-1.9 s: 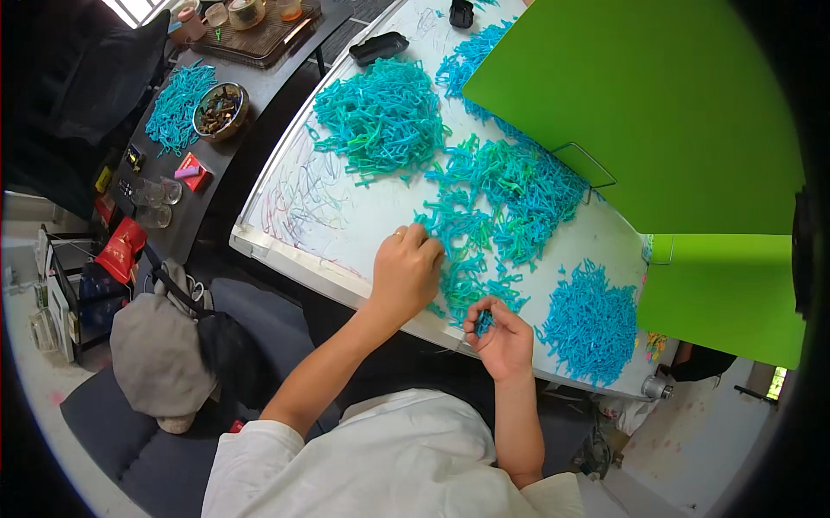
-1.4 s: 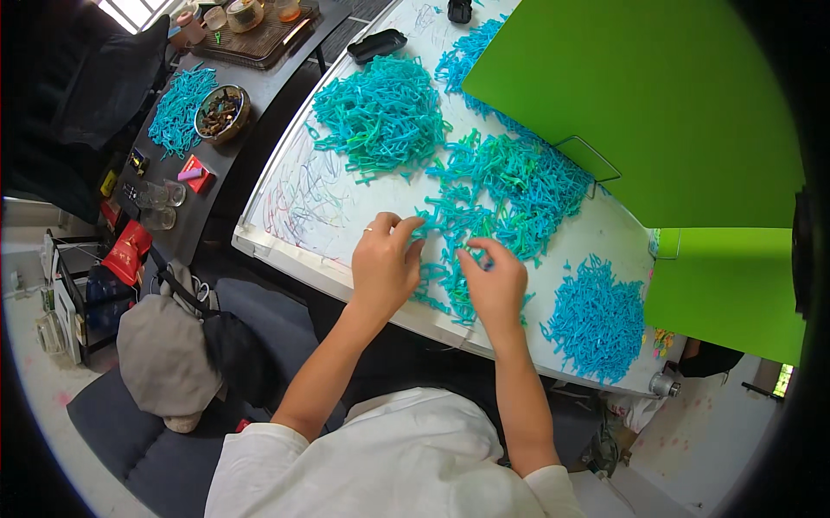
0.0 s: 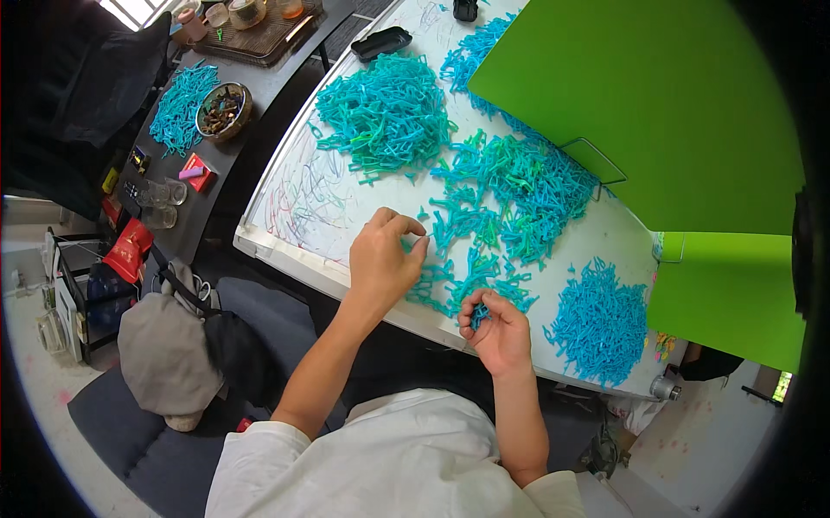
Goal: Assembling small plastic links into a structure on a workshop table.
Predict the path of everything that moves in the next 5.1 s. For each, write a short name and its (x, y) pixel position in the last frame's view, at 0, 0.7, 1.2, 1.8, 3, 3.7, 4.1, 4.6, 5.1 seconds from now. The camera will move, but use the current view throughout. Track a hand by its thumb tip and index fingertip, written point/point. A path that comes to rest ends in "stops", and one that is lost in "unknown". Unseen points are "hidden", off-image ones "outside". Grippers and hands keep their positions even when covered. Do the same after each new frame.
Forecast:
left hand: (423, 239)/(417, 233) (437, 272)/(435, 265) (449, 238)/(448, 228) (437, 240)/(434, 229) (402, 278)/(400, 268) (443, 321)/(436, 313) (420, 264)/(419, 261) (416, 244)/(410, 238) (421, 251)/(415, 243)
right hand: (490, 296)/(473, 298) (490, 278)/(460, 275) (500, 289)/(479, 282) (494, 297)/(480, 292) (477, 307)/(468, 298) (459, 312)/(452, 306) (480, 307)/(472, 307) (485, 311)/(479, 309) (486, 237)/(489, 233)

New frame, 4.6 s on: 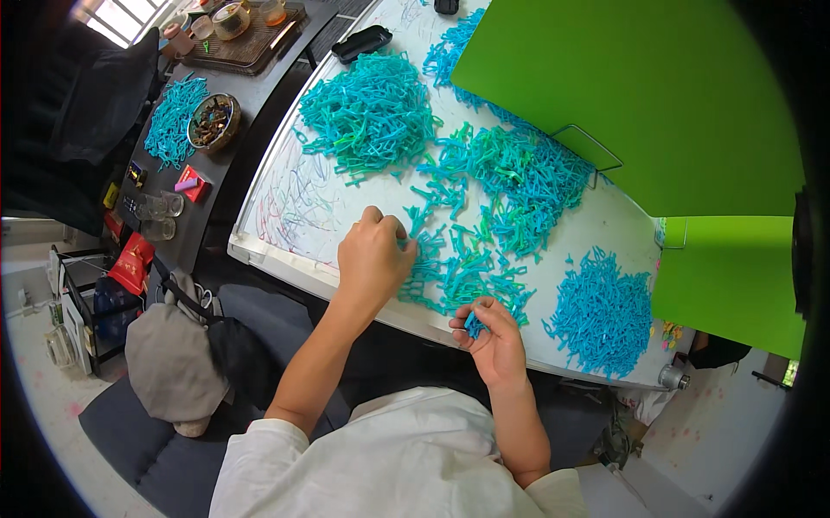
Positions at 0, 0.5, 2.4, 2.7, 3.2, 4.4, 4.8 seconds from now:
handful of small blue plastic links: (475, 325) hidden (466, 349) (463, 350) (468, 349) hidden hidden
left hand: (408, 242)/(401, 237) (412, 250)/(406, 241) (451, 253)/(441, 250) (433, 252)/(425, 251) (457, 351)/(468, 347) (370, 292)/(366, 271) (386, 292)/(380, 246)
right hand: (480, 308)/(474, 305) (479, 231)/(482, 227) (475, 325)/(460, 332) (470, 326)/(455, 333) (479, 323)/(460, 326) (611, 314)/(617, 308) (516, 338)/(524, 325)

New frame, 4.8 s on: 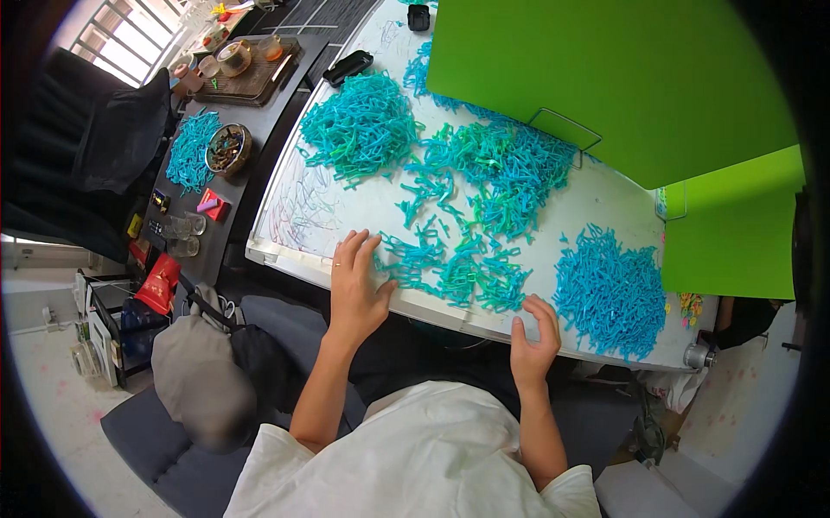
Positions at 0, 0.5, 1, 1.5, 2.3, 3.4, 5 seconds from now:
bunch of teal and green plastic links: (454, 269) (465, 277) (507, 289) (523, 326) (506, 370) (502, 337) (527, 343)
left hand: (389, 283)/(379, 240) (414, 263)/(395, 232) (493, 289)/(483, 259) (489, 314)/(500, 286) (469, 357)/(479, 337) (436, 349)/(443, 344) (476, 343)/(500, 331)
right hand: (520, 321)/(526, 306) (510, 303)/(532, 278) (501, 289)/(505, 266) (507, 307)/(504, 290) (486, 354)/(489, 341) (467, 327)/(479, 305) (443, 324)/(439, 311)

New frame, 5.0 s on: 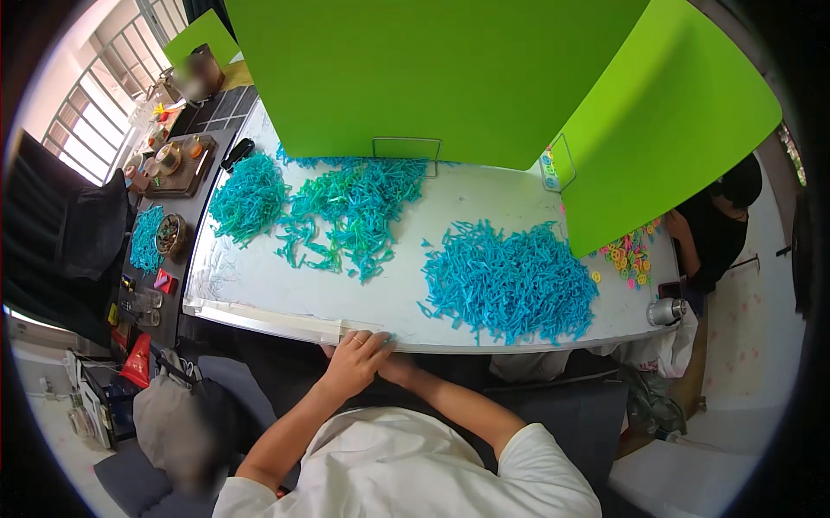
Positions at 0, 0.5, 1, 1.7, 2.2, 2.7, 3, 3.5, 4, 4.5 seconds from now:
bunch of teal and green plastic links: (388, 341) (376, 348) (365, 354) hidden hidden hidden hidden hidden hidden hidden
small cluster of teal and green plastic links: (309, 246) (309, 246) (309, 246) (309, 246) (309, 246) (322, 268) (332, 288) (346, 295) (342, 296) (359, 280)
left hand: (376, 360)/(393, 344) (376, 358)/(381, 350) (369, 377)/(378, 369) (380, 362)/(373, 362) (360, 338)/(353, 335) (341, 286)/(332, 265) (310, 281)/(304, 265) (302, 250)/(299, 239) (312, 278)/(311, 262) (378, 287)/(353, 263)
right hand: (373, 358)/(367, 347) (374, 348)/(369, 340) (377, 348)/(377, 339) (375, 354)/(377, 333) (385, 351)/(380, 334) (380, 350)/(378, 335) (381, 352)/(380, 337) (385, 354)/(385, 338) (383, 354)/(383, 336) (378, 348)/(377, 330)

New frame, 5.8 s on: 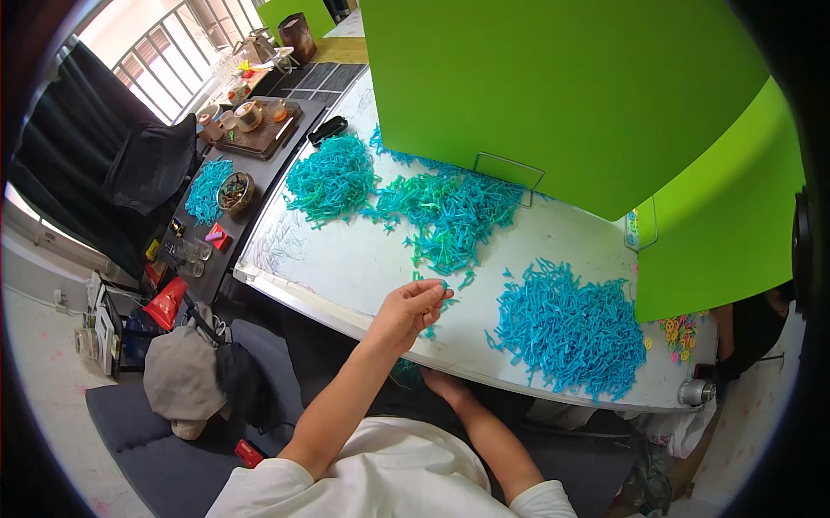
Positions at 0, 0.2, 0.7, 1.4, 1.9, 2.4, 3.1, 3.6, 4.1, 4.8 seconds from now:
small cluster of teal and green plastic links: (429, 324) (429, 324) (429, 324) (408, 300) (440, 295) (430, 309) (425, 317) (411, 323) (418, 333) (418, 333)
single blue plastic link: (445, 290) (454, 303) (464, 325) hidden hidden hidden hidden hidden hidden hidden
left hand: (439, 288)/(442, 284) (449, 306)/(452, 295) (460, 326)/(465, 316) (462, 320)/(461, 293) (447, 300)/(444, 273) (443, 321)/(426, 278) (459, 322)/(456, 312) (446, 364)/(448, 358) (431, 383)/(437, 377) (417, 393)/(420, 377)
right hand: (420, 357)/(420, 343) (422, 356)/(422, 340) (421, 357)/(425, 337) (420, 358)/(429, 338) (423, 359)/(426, 341) (422, 361)/(424, 342) (418, 362)/(419, 345) (431, 396)/(431, 384) (496, 367)/(497, 360) (484, 328)/(484, 317)

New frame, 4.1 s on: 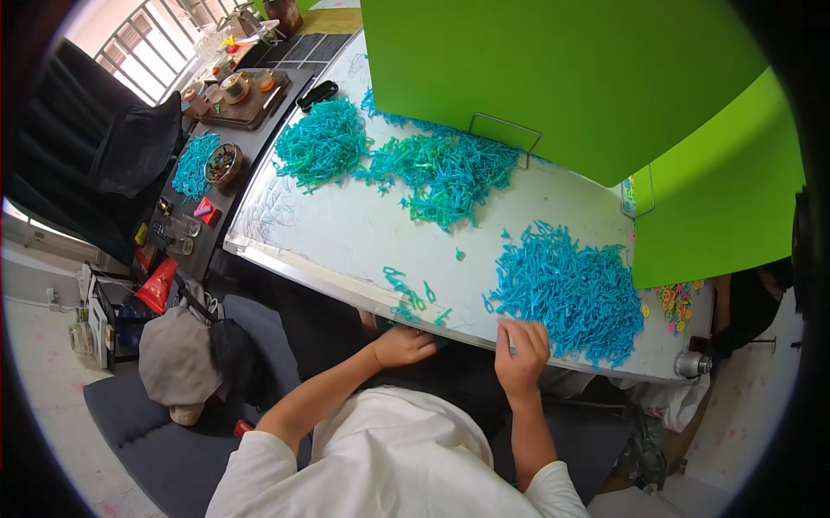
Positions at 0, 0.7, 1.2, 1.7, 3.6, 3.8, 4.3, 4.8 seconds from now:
small cluster of teal and green plastic links: (414, 300) (414, 300) (436, 315) (425, 329) hidden hidden hidden hidden
left hand: (428, 350)/(434, 344) (415, 361)/(417, 345) (430, 336)/(432, 301) (410, 354)/(427, 343) (427, 180)/(414, 160) (422, 228)/(412, 201) (405, 237)/(389, 209) (367, 257)/(365, 248)
right hand: (495, 332)/(496, 323) (481, 291)/(481, 280) (430, 321)/(436, 296) (435, 354)/(434, 337) (453, 354)/(443, 353) (454, 353)/(444, 350) (453, 353)/(445, 350) (450, 366)/(440, 367)

